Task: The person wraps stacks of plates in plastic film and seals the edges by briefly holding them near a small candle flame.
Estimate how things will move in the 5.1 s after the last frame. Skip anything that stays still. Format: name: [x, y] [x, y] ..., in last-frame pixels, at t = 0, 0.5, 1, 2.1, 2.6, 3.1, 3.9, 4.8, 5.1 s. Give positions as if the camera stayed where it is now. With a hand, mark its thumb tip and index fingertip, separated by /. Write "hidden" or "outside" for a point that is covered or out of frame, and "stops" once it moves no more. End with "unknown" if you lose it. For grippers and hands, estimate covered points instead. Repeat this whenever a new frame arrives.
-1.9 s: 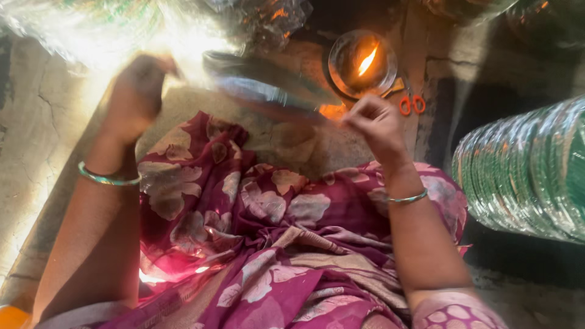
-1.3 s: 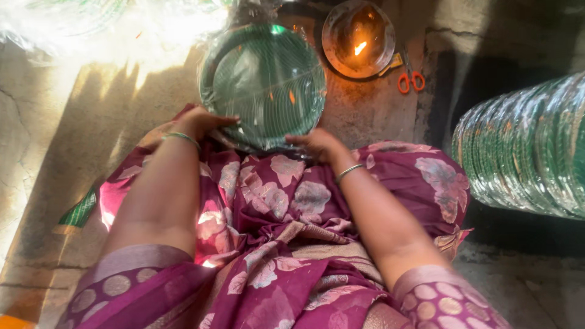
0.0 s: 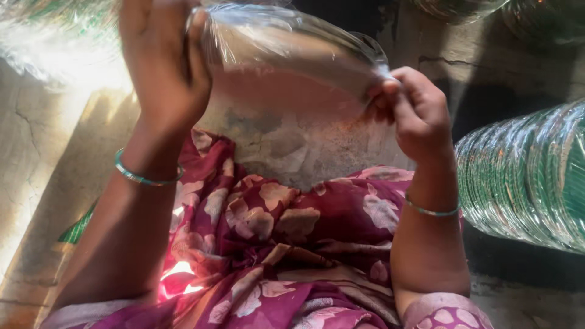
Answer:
plastic-wrapped bundle of green plates: [288, 62] [297, 119] [282, 116] [315, 129] [281, 107] [271, 95] [278, 131] [289, 108] [303, 108]
left hand: [195, 19]/[189, 7] [262, 52]/[256, 56] [233, 45]/[235, 46] [272, 139]/[263, 132] [228, 86]/[219, 86] [252, 144]/[244, 106] [141, 82]/[144, 93] [225, 69]/[224, 71] [240, 73]/[238, 78]
right hand: [395, 86]/[382, 95] [351, 78]/[350, 75] [342, 87]/[348, 71] [369, 76]/[368, 76] [348, 81]/[350, 79] [319, 111]/[319, 99] [429, 115]/[412, 105] [351, 67]/[348, 63] [361, 62]/[374, 60]

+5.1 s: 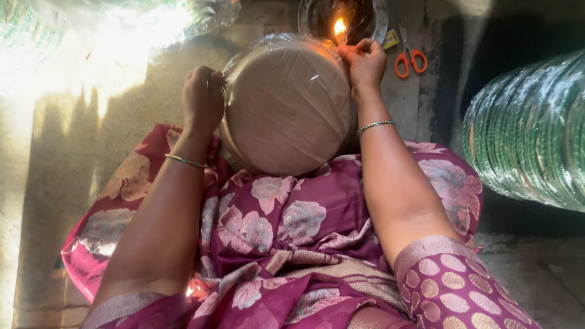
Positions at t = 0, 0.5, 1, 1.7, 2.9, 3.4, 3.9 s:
plastic-wrapped bundle of green plates: [287, 105] [251, 114] [285, 115] [263, 95] outside hidden hidden
left hand: [216, 76]/[215, 81] [211, 60]/[210, 62] [216, 79]/[214, 48] [231, 89]/[211, 50] [259, 112]/[247, 86] unknown
right hand: [343, 50]/[356, 47] [289, 78]/[278, 76] [326, 46]/[330, 55] [330, 65]/[307, 66] [567, 142]/outside [409, 109]/[417, 92] [313, 74]/[323, 28]

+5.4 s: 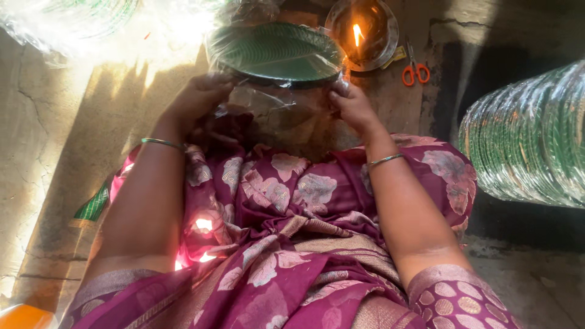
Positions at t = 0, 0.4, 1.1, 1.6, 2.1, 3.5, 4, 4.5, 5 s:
plastic-wrapped bundle of green plates: [276, 55] [294, 112] [285, 92] [307, 97] [284, 91] [299, 93] [275, 71] [262, 82] [273, 112]
left hand: [230, 90]/[234, 89] [154, 55]/[146, 47] [220, 2]/[219, 8] [273, 21]/[266, 23] [223, 3]/[225, 10] [254, 75]/[239, 74] [252, 90]/[229, 51] [216, 126]/[207, 115] [152, 111]/[151, 102]
right hand: [329, 92]/[324, 89] [451, 71]/[435, 78] [360, 35]/[367, 43] [366, 49]/[374, 47] [343, 63]/[345, 50] [366, 42]/[364, 48] [347, 59]/[345, 46] [312, 137]/[317, 138] [412, 113]/[408, 106]

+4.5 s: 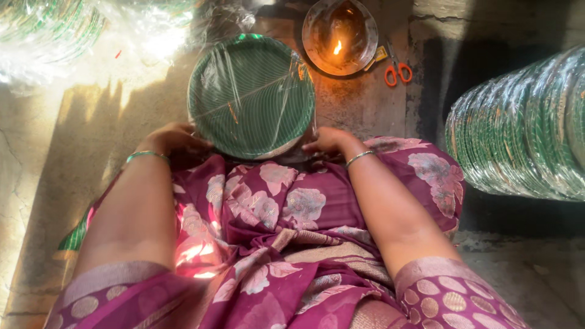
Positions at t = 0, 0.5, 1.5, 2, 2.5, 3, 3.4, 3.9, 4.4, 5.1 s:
plastic-wrapped bundle of green plates: [251, 97] [258, 132] [274, 91] [268, 101] [280, 128] [303, 114] [272, 97] [309, 60] outside outside
left hand: [209, 143]/[199, 133] [139, 139]/[138, 130] [205, 62]/[207, 59] [190, 54]/[195, 55] [275, 67]/[269, 66] [246, 133]/[254, 110] [230, 68]/[211, 65] [273, 101]/[232, 48] [250, 163]/[239, 155] [259, 152]/[251, 147]
right hand: [304, 148]/[309, 148] [396, 123]/[392, 117] [336, 50]/[335, 45] [337, 65]/[343, 52] [285, 79]/[280, 72] [347, 56]/[346, 58] [342, 57]/[341, 56] [359, 121]/[380, 84] outside [388, 168]/[393, 155]

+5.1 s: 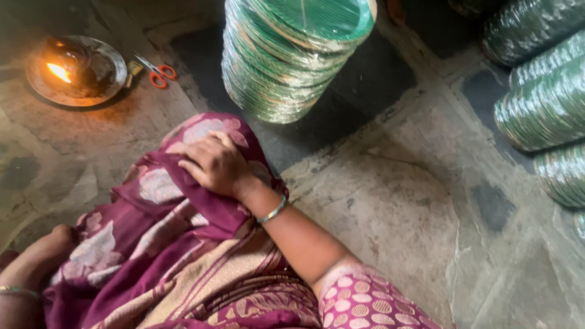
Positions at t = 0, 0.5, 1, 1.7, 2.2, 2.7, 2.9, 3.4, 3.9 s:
left hand: [80, 232]/[69, 233] [82, 225]/[75, 226] [101, 210]/[103, 211] [93, 211]/[79, 210] [73, 225]/[67, 229] outside [15, 190]/[2, 170] [70, 228]/[39, 226] [114, 207]/[119, 220]
right hand: [181, 167]/[176, 154] [182, 166]/[181, 159] [165, 180]/[163, 172] [184, 174]/[181, 169] [184, 176]/[180, 171] [182, 176]/[178, 172] [185, 174]/[183, 170] [188, 174]/[186, 170] [172, 191]/[168, 187]

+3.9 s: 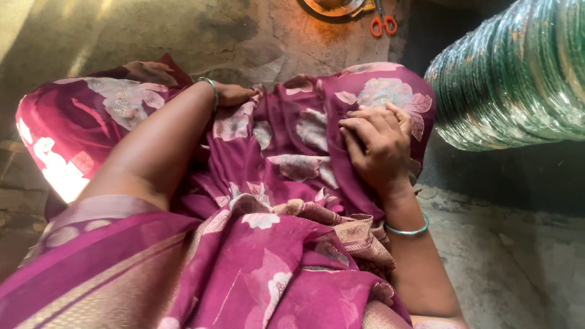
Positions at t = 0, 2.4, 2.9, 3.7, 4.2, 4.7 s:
plastic-wrapped bundle of green plates: hidden hidden outside [224, 48] [223, 28] [262, 110]
right hand: [345, 128]/[346, 122] [345, 132]/[348, 127] [321, 13]/outside [270, 89]/[307, 80] [288, 77]/[284, 81] [385, 79]/[383, 75]

